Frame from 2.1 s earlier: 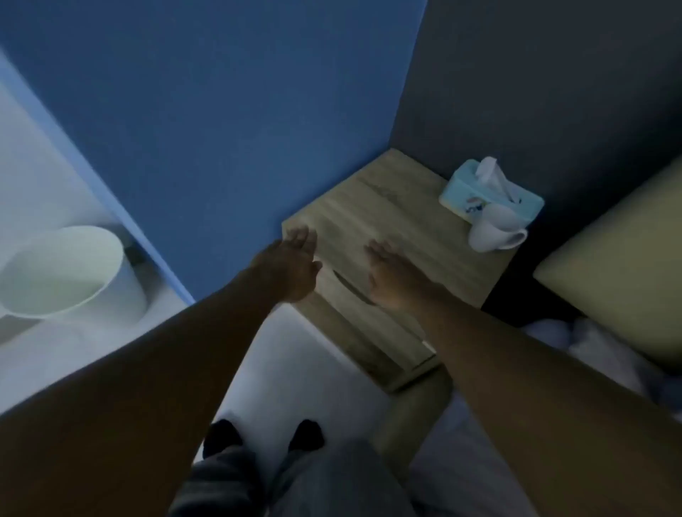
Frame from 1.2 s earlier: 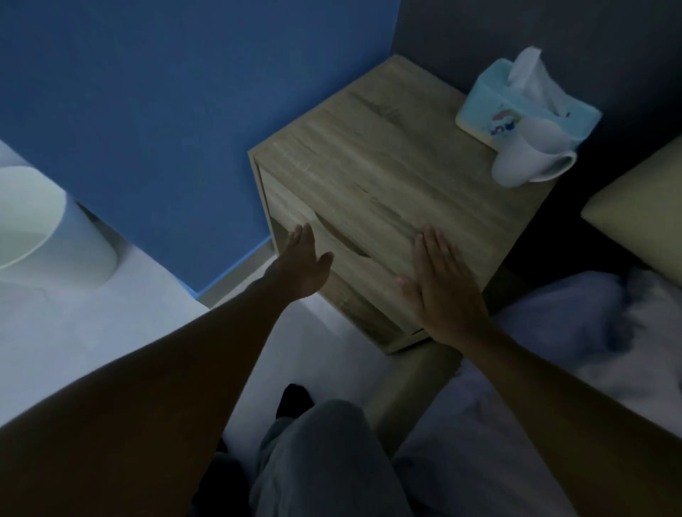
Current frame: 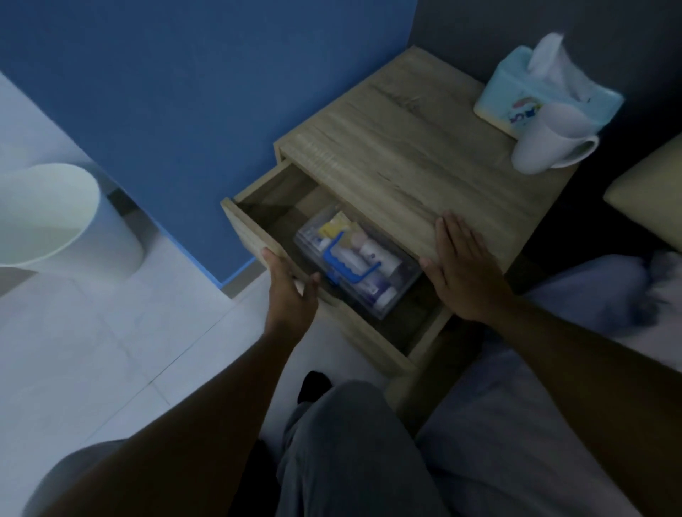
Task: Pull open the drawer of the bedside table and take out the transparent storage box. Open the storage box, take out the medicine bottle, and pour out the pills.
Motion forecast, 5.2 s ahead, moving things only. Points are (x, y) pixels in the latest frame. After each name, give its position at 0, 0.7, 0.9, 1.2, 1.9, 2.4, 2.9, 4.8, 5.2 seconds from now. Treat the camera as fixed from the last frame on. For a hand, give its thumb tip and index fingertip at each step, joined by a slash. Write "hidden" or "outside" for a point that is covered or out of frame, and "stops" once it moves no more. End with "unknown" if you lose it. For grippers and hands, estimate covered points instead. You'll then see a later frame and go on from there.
wooden drawer: (325, 279) (320, 296) (340, 288) stops
clear storage box with blue handle: (357, 261) (357, 261) (357, 261) (338, 284) (332, 221) (355, 142) (351, 120) (362, 128) (349, 127)
left hand: (319, 275)/(272, 240) (296, 296)/(231, 255) (298, 275)/(267, 223) (301, 261)/(289, 248) (277, 172)/(257, 164) (305, 96)/(291, 95) (320, 125)/(304, 132) (319, 143)/(310, 112) (322, 140)/(309, 108)
right hand: (426, 259)/(442, 224) (382, 293)/(381, 251) (372, 311)/(392, 266) (372, 292)/(397, 280) (383, 240)/(395, 225) (405, 143)/(419, 141) (378, 130)/(422, 90) (441, 125)/(459, 95) (370, 83)/(363, 80)

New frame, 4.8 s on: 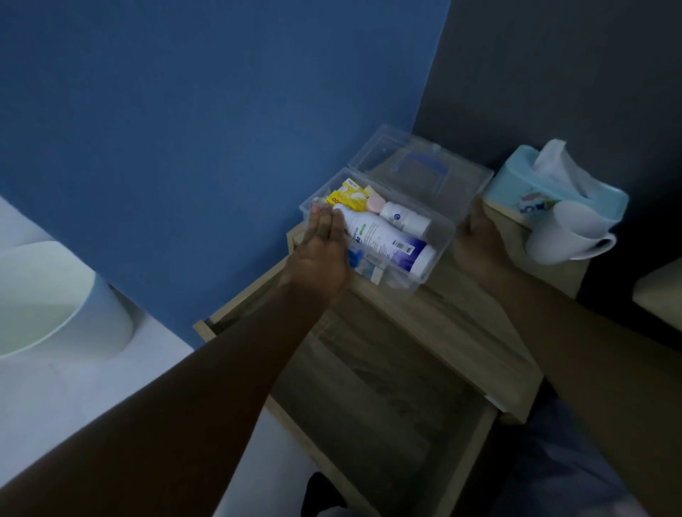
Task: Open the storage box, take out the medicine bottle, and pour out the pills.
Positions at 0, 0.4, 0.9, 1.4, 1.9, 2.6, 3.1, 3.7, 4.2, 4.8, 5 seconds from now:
small clear pill jar: hidden hidden hidden (389, 201) (391, 193) (492, 245) (574, 279) (519, 321) (476, 326) (488, 336) (489, 325)
round pink jar cap: (375, 203) (375, 203) (370, 201) (371, 202) (375, 192) (504, 257) (642, 340) (643, 359) (651, 295) (579, 340) (574, 342)
left hand: (340, 243)/(328, 209) (344, 241)/(329, 207) (342, 246)/(329, 207) (338, 240)/(326, 204) (345, 242)/(334, 204) (448, 253)/(469, 247) (487, 276)/(540, 285) (498, 311)/(535, 308) (464, 330)/(485, 316) (510, 358)/(492, 323) (512, 331)/(497, 317)
right hand: (460, 223)/(476, 194) (391, 187)/(383, 182) (367, 210)/(379, 196) (381, 211)/(382, 190) (378, 199)/(367, 187) (486, 263)/(482, 245) (566, 323)/(523, 227) (564, 369)/(530, 260) (607, 299)/(562, 215) (552, 349)/(585, 358) (559, 350)/(561, 332)

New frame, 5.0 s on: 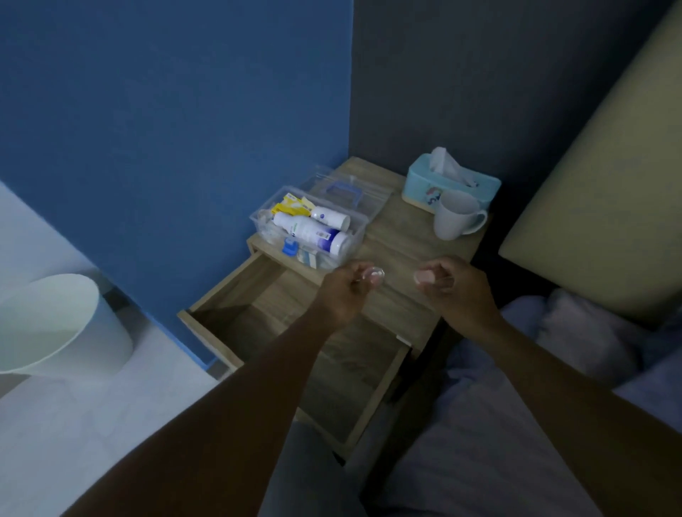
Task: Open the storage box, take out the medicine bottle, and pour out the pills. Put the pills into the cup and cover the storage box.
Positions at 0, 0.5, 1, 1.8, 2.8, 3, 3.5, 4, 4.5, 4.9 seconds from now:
small clear pill jar: (374, 276) (394, 271) stops
round pink jar cap: (424, 277) (421, 296) stops
white mug: (457, 214) (457, 214) (457, 214) (448, 214) (422, 245) (421, 245) (427, 243) stops
left hand: (382, 275)/(379, 270) (400, 270)/(398, 267) (389, 297)/(379, 267) (378, 307)/(370, 277) (375, 306)/(370, 278) (373, 306)/(369, 279) (304, 301)/(294, 272) (277, 272)/(273, 226) (277, 267)/(271, 224) (269, 246)/(262, 197)
right hand: (421, 286)/(419, 273) (417, 300)/(424, 300) (421, 296)/(434, 281) (435, 219)/(470, 186) (407, 257)/(431, 221) (406, 260)/(434, 218) (369, 212)/(380, 191) (364, 196)/(354, 204) (350, 197)/(354, 166) (324, 259)/(321, 224)

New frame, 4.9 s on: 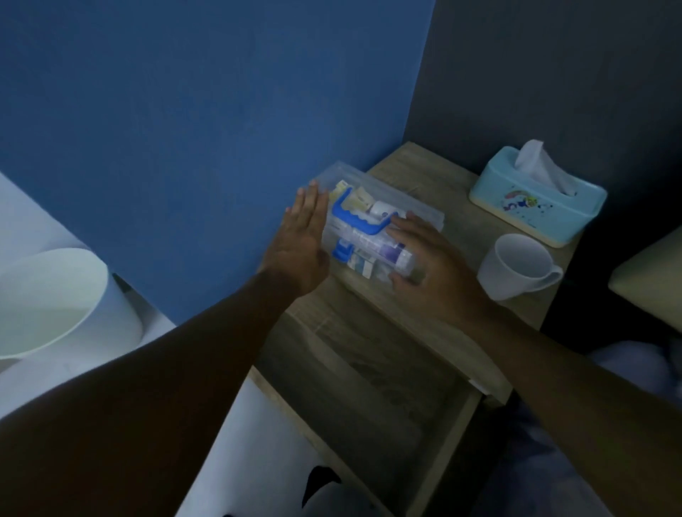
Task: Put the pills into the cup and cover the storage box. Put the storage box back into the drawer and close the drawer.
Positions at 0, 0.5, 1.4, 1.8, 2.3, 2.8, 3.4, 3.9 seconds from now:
clear storage box with blue handle: (371, 224) (369, 226) (369, 223) (371, 223) (369, 228) (357, 285) (343, 366) (345, 362)
left hand: (320, 249)/(318, 186) (344, 263)/(335, 201) (347, 243)/(340, 195) (351, 249)/(342, 200) (331, 192)/(313, 204) (305, 233)/(285, 233) (308, 335)/(294, 328) (314, 334)/(301, 321)
right hand: (392, 275)/(392, 229) (398, 272)/(393, 232) (395, 270)/(392, 235) (388, 271)/(391, 234) (414, 232)/(414, 235) (420, 316)/(423, 304) (381, 399)/(385, 387) (376, 393)/(385, 381)

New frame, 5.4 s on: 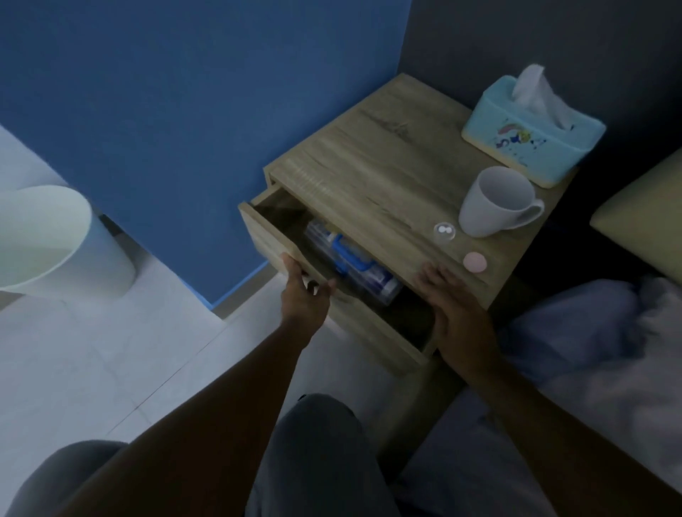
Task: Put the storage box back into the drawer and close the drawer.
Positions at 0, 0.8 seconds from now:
wooden drawer: (330, 288) (351, 265)
left hand: (332, 283)/(292, 249) (361, 256)/(320, 223)

